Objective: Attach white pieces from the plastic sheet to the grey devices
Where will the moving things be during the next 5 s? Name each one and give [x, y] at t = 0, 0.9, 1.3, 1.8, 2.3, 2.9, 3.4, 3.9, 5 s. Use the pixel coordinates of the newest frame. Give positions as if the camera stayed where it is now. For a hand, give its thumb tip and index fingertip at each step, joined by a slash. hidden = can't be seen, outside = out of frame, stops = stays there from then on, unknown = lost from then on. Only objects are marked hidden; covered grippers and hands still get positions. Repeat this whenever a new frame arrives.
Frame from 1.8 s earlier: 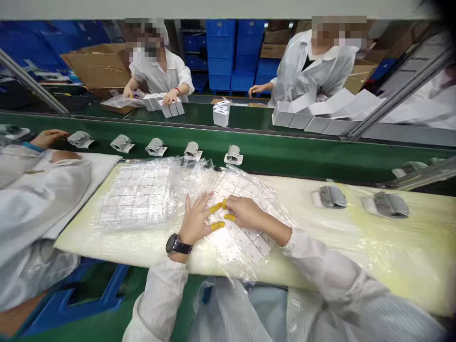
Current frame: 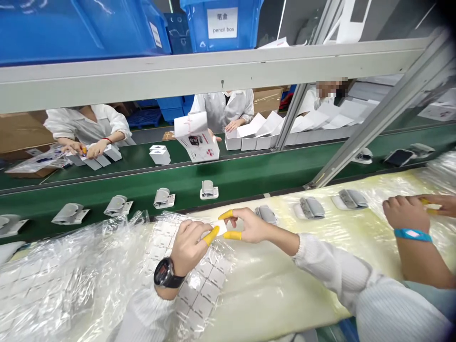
plastic sheet of white pieces: [189, 276] [189, 276] [189, 276] [189, 276] [189, 276] [189, 276] [183, 268] [178, 271] [188, 278]
clear plastic film: hidden hidden hidden hidden [188, 260] [174, 273] [203, 190] [125, 248] [130, 223]
small white square piece: [220, 227] [231, 186] [236, 186] [244, 184] hidden hidden hidden hidden hidden
left hand: [206, 234]/[218, 235] [225, 189]/[225, 181] [231, 187]/[232, 180] [240, 186]/[240, 178] [166, 313]/[156, 287] [146, 274]/[149, 264] [155, 180]/[156, 174] [88, 272]/[102, 262] [190, 256]/[192, 230]
right hand: [225, 237]/[220, 222] [234, 192]/[232, 186] [238, 191]/[235, 184] [246, 185]/[244, 176] [262, 211]/[261, 202] [219, 259]/[214, 245] [197, 312]/[187, 294] [214, 270]/[208, 261] [198, 248]/[195, 241]

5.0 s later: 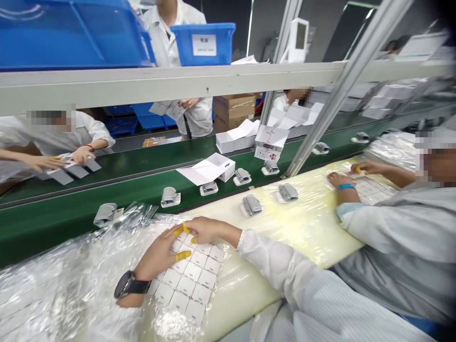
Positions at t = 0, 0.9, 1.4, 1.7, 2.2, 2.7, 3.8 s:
plastic sheet of white pieces: [187, 274] [196, 237] stops
small white square piece: [183, 235] [241, 201] [246, 180] [243, 177] [244, 176] [245, 176] hidden
left hand: [187, 252]/[186, 227] [231, 202]/[235, 206] [239, 186]/[239, 183] [236, 184]/[236, 176] [242, 179]/[242, 176] [244, 178]/[246, 174] [184, 239]/[186, 235]
right hand: [194, 242]/[190, 237] [246, 209]/[243, 201] [248, 187]/[246, 181] [243, 182]/[242, 177] [248, 179]/[246, 176] [249, 178]/[248, 176] [254, 213]/[249, 210]

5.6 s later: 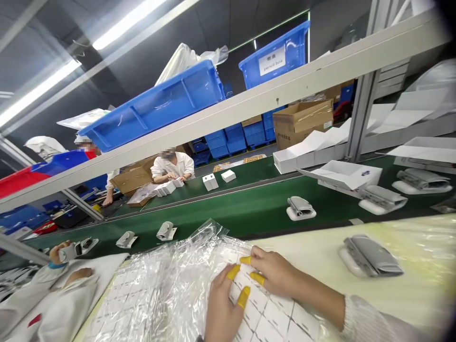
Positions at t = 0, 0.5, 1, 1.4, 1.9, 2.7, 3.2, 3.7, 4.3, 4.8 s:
plastic sheet of white pieces: [260, 304] [259, 321] [260, 326] outside [252, 261] stops
grey device: [301, 208] [301, 208] [301, 208] [301, 208] [301, 208] [383, 177] [330, 193] [343, 189] [359, 185] [422, 181]
small white square piece: hidden hidden [245, 275] [300, 282] [406, 243] [409, 213] [339, 202] [336, 205] [348, 206] hidden
left hand: [242, 290]/[238, 267] [242, 287]/[239, 266] [238, 285]/[241, 267] [286, 305]/[297, 292] [412, 246]/[411, 248] [374, 199]/[359, 177] [321, 213]/[317, 191] [331, 212]/[326, 191] [344, 210]/[338, 190] [317, 212]/[309, 200]
right hand: [255, 273]/[252, 273] [254, 281]/[247, 270] [252, 283]/[249, 270] [301, 299]/[294, 287] [423, 252]/[380, 234] [418, 218]/[414, 214] [341, 207]/[343, 202] [340, 212]/[344, 207] [350, 202]/[343, 195] [385, 178]/[385, 178]

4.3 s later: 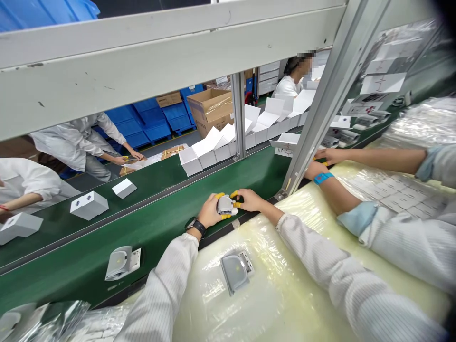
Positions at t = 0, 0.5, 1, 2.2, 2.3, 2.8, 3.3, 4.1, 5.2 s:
grey device: [226, 205] [205, 292] [205, 292] [205, 292] [205, 292] [205, 292] [205, 292] [205, 292] hidden
small white square piece: hidden hidden hidden outside outside outside [142, 256] [168, 241] hidden
left hand: [229, 215]/[226, 196] [179, 263]/[177, 243] outside outside outside outside/[77, 339] [120, 295]/[122, 267] [146, 278]/[150, 249] outside
right hand: [235, 205]/[231, 197] [242, 195]/[245, 192] outside outside outside outside/[103, 331] [146, 264]/[147, 255] [167, 243]/[167, 235] outside

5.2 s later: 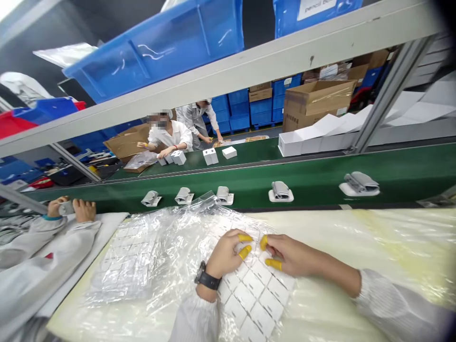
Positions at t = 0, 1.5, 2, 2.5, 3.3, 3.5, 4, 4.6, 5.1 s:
plastic sheet of white pieces: [253, 280] [246, 279] [246, 279] [246, 279] [246, 279] [246, 279] [242, 272] [245, 263] [249, 258]
small white square piece: hidden [268, 236] [281, 207] [279, 193] hidden hidden hidden hidden hidden
small white square piece: hidden hidden hidden hidden hidden hidden [283, 271] [307, 253] [318, 237]
left hand: [249, 249]/[255, 242] [262, 242]/[265, 232] [273, 211]/[276, 204] [272, 197]/[276, 193] [286, 203]/[288, 192] [278, 247]/[279, 244] [273, 272]/[281, 260] [313, 275]/[305, 251] [313, 237]/[314, 241]
right hand: [270, 263]/[271, 256] [272, 238]/[276, 235] [285, 212]/[279, 205] [283, 200]/[284, 194] [308, 187]/[311, 184] [296, 250]/[295, 246] [291, 281]/[293, 273] [317, 251]/[316, 246] [322, 244]/[309, 230]

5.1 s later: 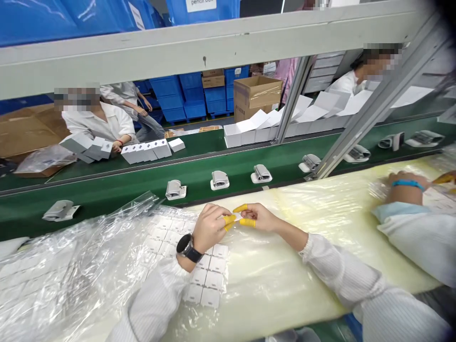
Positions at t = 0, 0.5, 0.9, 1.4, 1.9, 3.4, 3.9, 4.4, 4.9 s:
plastic sheet of white pieces: [187, 256] [187, 256] [187, 256] [187, 256] [187, 256] [179, 256] [183, 241] stops
grey device: [175, 190] [175, 190] [175, 190] [175, 190] [175, 190] [175, 190] [175, 190] [175, 190] [266, 170]
small white square piece: [237, 219] [238, 178] [243, 177] [252, 176] hidden hidden hidden hidden hidden
small white square piece: hidden hidden hidden hidden hidden [216, 250] [250, 219] [270, 191] [276, 171]
left hand: [233, 220]/[234, 222] [227, 188]/[229, 175] [232, 187]/[236, 174] [239, 187]/[244, 172] [248, 184]/[252, 171] [208, 258]/[212, 240] [242, 219]/[247, 221] [269, 193]/[269, 195] [265, 179]/[265, 162]
right hand: [239, 224]/[234, 213] [239, 182]/[239, 176] [243, 180]/[241, 174] [251, 179]/[251, 175] [260, 173]/[258, 174] [222, 256]/[223, 250] [253, 224]/[250, 215] [274, 196]/[267, 191] [278, 175]/[281, 171]

